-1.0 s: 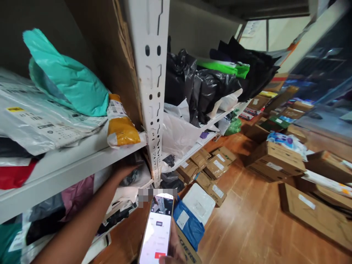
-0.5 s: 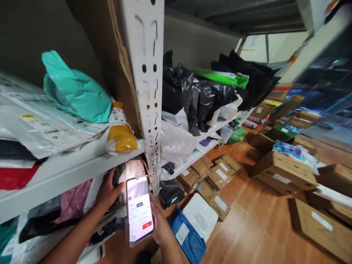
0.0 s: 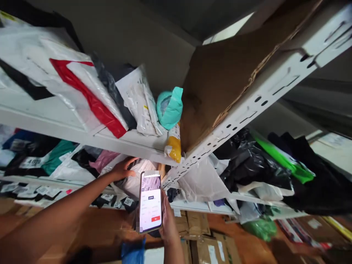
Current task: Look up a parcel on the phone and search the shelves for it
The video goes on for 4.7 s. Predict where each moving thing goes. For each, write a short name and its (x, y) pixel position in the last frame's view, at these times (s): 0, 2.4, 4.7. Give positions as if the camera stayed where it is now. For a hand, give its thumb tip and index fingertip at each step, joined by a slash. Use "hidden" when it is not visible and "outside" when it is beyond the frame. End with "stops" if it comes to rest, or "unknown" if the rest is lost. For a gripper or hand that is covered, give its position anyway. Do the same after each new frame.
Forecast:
smartphone: (151, 201) outside hidden
grey plastic mailer parcel: (139, 173) (147, 173) hidden
left hand: (133, 172)/(138, 158) (149, 167)/(145, 156) unknown
right hand: (166, 196)/(156, 188) outside unknown

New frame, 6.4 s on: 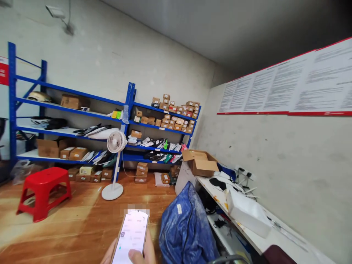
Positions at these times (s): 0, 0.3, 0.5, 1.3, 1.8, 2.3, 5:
smartphone: (131, 238) (123, 252) (123, 253) (124, 251) (124, 249) (120, 240) (164, 126)
right hand: (129, 255)/(138, 225) (133, 256)/(132, 232) (132, 259)/(128, 233) (126, 257)/(129, 233) outside/(129, 231) (124, 238)/(123, 224) (161, 126)/(165, 126)

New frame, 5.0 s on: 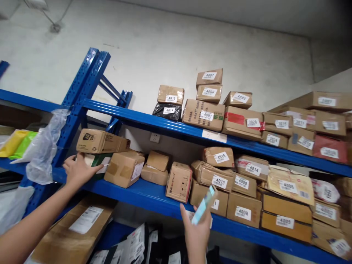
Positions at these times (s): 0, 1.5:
smartphone: (204, 205) (182, 177)
green and white box: (99, 162) (72, 158)
taped brown cardboard box: (124, 169) (106, 162)
left hand: (103, 159)/(84, 152) (137, 166)/(140, 152)
right hand: (186, 204)/(204, 200) (168, 181)/(192, 180)

